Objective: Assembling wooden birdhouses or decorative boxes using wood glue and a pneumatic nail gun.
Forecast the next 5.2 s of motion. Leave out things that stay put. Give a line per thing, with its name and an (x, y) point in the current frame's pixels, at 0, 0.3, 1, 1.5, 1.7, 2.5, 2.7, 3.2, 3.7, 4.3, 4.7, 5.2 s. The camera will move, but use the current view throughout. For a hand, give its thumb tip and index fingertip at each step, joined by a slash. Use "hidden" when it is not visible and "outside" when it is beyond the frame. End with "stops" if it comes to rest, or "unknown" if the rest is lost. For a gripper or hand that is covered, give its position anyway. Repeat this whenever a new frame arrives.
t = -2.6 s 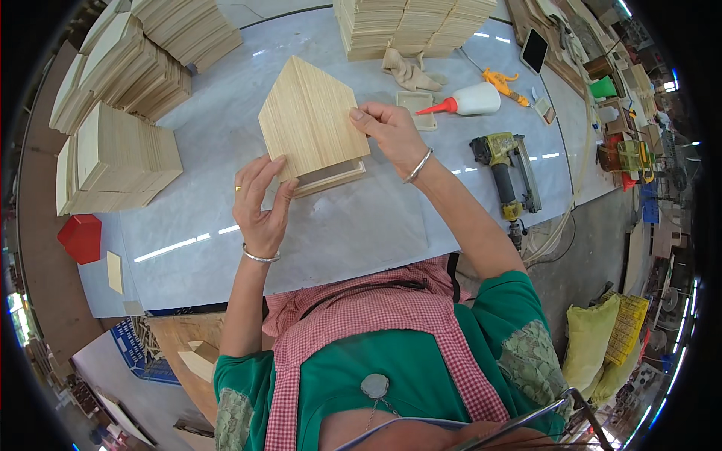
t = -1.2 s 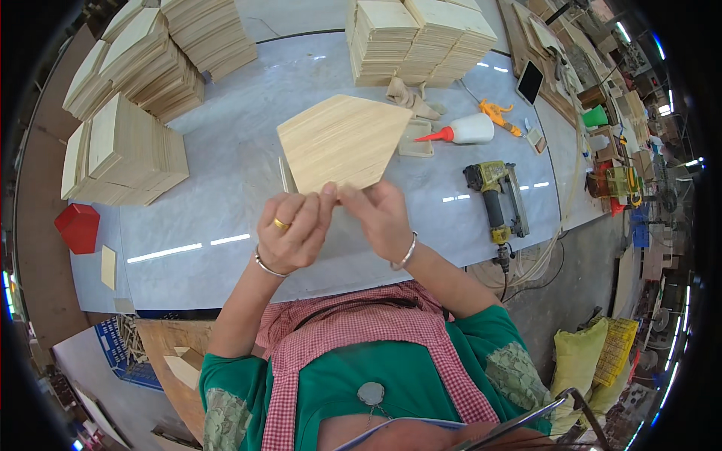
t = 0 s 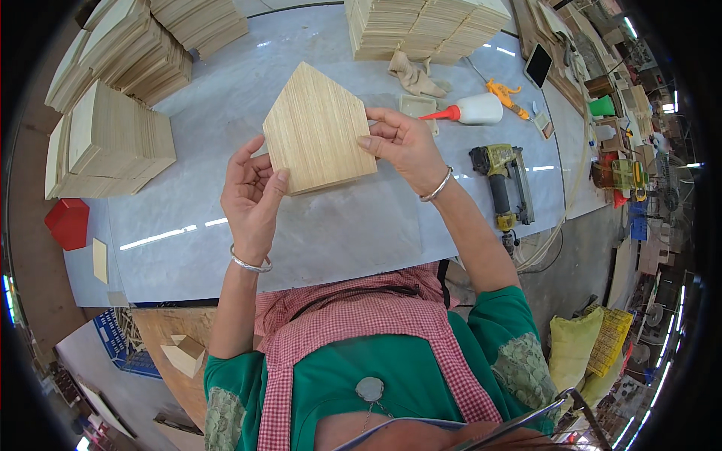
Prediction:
left hand: (286, 169)/(265, 138) (294, 185)/(278, 151) (301, 194)/(283, 165) (298, 192)/(281, 168) (294, 191)/(278, 169) (295, 183)/(282, 163) (291, 180)/(285, 164) stops
right hand: (360, 140)/(354, 114) (359, 134)/(356, 112) (358, 143)/(359, 125) (354, 142)/(354, 125) (357, 146)/(359, 130) (378, 164)/(382, 157) (378, 164)/(382, 158) (377, 163)/(380, 159) (374, 169)/(375, 158) (371, 166)/(377, 158) (370, 166)/(378, 160) (363, 169)/(373, 160)

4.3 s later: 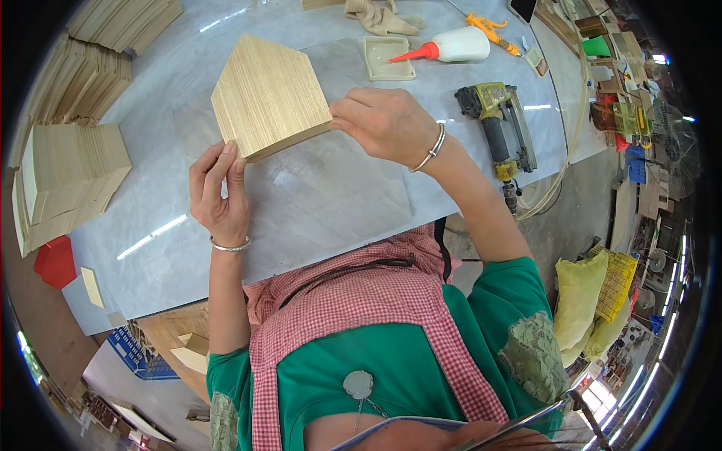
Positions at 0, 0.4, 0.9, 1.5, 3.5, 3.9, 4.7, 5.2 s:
yellow pneumatic nail gun: (496, 124) (496, 124) (496, 124) (496, 124) (399, 120) (395, 120) (341, 128) (327, 133)
left hand: (237, 159)/(232, 145) (240, 157)/(232, 145) (242, 156)/(233, 144) (240, 156)/(232, 143) (249, 152)/(238, 139) stops
right hand: (337, 125)/(342, 115) (335, 125)/(343, 116) (327, 130)/(337, 118) (343, 124)/(340, 116) (405, 167)/(406, 160) (399, 165)/(401, 158) (355, 185)/(380, 185) (347, 193)/(377, 197)

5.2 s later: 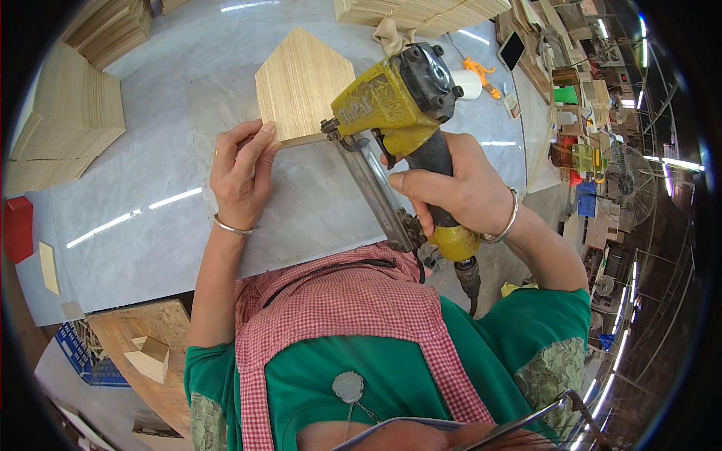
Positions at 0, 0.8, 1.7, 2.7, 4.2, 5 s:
house-shaped wooden panel: (303, 88) (295, 80) (308, 91) (297, 101) (297, 101) (290, 100)
three-sided wooden box frame: (302, 141) (272, 144) (306, 142) (313, 150) (314, 152) (290, 152)
yellow pneumatic nail gun: (404, 133) (335, 140) (410, 166) (429, 159) (423, 166) (369, 158)
left hand: (272, 142)/(270, 124) (248, 151)/(274, 121) (252, 103)/(260, 78) (284, 149)/(275, 147) (281, 147)/(281, 136) (271, 149)/(280, 134)
right hand: (398, 185)/(414, 194) (352, 199)/(368, 190) (416, 205)/(427, 207) (423, 196)/(424, 189) (418, 207)/(415, 195) (375, 210)/(388, 201)

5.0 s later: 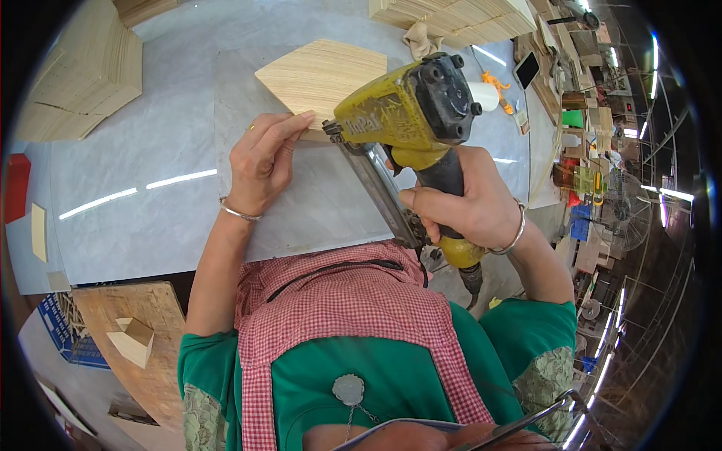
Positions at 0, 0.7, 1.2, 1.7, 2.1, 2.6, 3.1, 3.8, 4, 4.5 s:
house-shaped wooden panel: (323, 83) (320, 81) (321, 79) (325, 92) (248, 127) (267, 113) (283, 90) (289, 86) stops
three-sided wooden box frame: (315, 136) (311, 137) (311, 135) (330, 143) (263, 182) (284, 158) (290, 139) (294, 137) stops
yellow pneumatic nail gun: (414, 144) (403, 140) (403, 143) (510, 163) (495, 174) (475, 144) (483, 152) stops
left hand: (295, 131)/(308, 115) (280, 136)/(309, 115) (277, 136)/(308, 114) (294, 102)/(296, 106) (271, 41)/(266, 35) (278, 164)/(277, 103) (279, 147)/(284, 119) (278, 137)/(288, 117) stops
right hand: (407, 198)/(415, 192) (399, 196)/(406, 188) (401, 200)/(410, 187) (494, 187)/(495, 183) (478, 192)/(483, 187) (464, 159)/(485, 143) (393, 136)/(396, 119) (320, 128)/(324, 123) (321, 128)/(325, 123) (333, 125)/(338, 116)

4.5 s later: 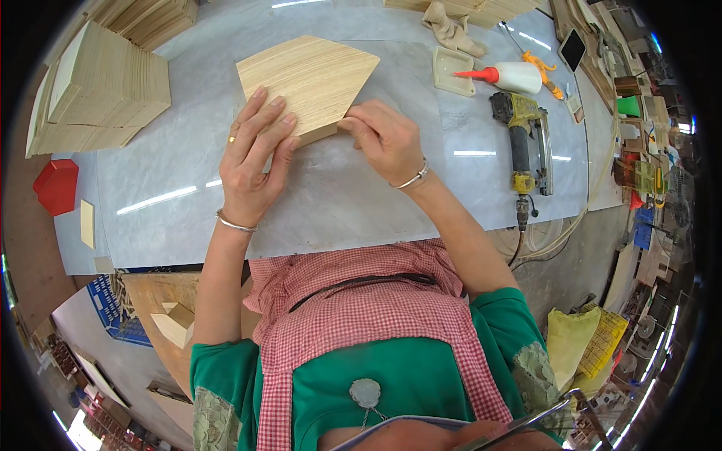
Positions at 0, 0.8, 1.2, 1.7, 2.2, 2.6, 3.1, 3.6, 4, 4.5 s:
house-shaped wooden panel: (305, 83) (306, 86) (305, 86) (304, 86) (303, 86) (292, 83) (286, 82) (286, 82) (286, 81) (295, 88)
three-sided wooden box frame: (318, 134) (325, 134) (324, 134) (323, 134) (322, 134) (283, 149) (277, 154) (277, 153) (275, 153) (312, 136)
yellow pneumatic nail gun: (522, 139) (541, 136) (431, 125) (402, 129) (402, 130) (346, 145) (338, 151) (339, 151) (344, 154) (541, 160)
right hand: (347, 120)/(351, 111) (533, 155)/(542, 137) (434, 182)/(437, 171) (410, 183)/(420, 173) (408, 188)/(422, 176) (362, 206)/(384, 183) (355, 210)/(369, 188) (352, 210)/(376, 199) (357, 216)/(383, 195) (527, 176)/(534, 174)

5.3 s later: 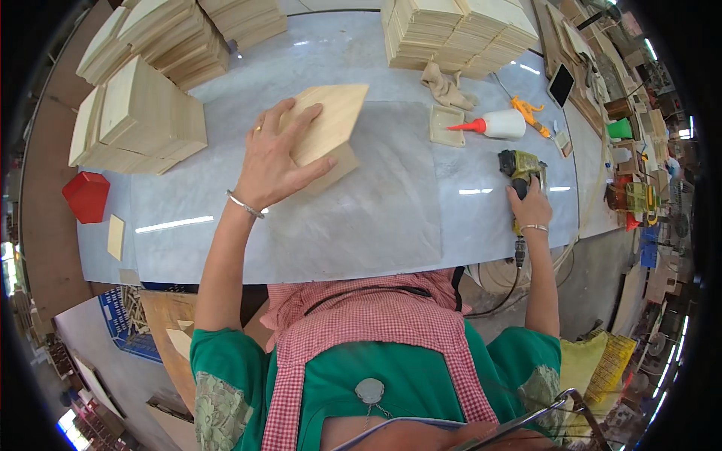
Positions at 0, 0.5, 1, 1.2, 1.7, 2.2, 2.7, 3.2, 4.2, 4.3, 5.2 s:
house-shaped wooden panel: (322, 122) (330, 107) (347, 117) (353, 122) (357, 173) (355, 170) (354, 170) (357, 172) (354, 167) stops
three-sided wooden box frame: (336, 169) (350, 179) (366, 182) (366, 188) (360, 202) (358, 207) (355, 212) (363, 208) stops
white glue bottle with red nozzle: (498, 125) (498, 125) (498, 125) (498, 125) (498, 125) (502, 128) (500, 137) (531, 133) (417, 160) (415, 160) (401, 160)
left hand: (327, 162)/(317, 108) (310, 155)/(320, 125) (309, 154)/(342, 148) (310, 156)/(345, 153) (314, 170)/(317, 162) (323, 234)/(302, 159) (325, 228)/(311, 159) (332, 224)/(315, 158) (310, 215)/(306, 199) (313, 215)/(308, 199) (325, 217)/(318, 199)
right hand: (508, 187)/(533, 177) (407, 168)/(409, 133) (401, 165)/(414, 125) (406, 165)/(414, 129) (387, 163)/(396, 152) (507, 124)/(517, 104) (509, 155)/(502, 123) (556, 130)/(546, 116) (444, 136)/(438, 114) (442, 138)/(438, 112) (418, 159)/(428, 101)

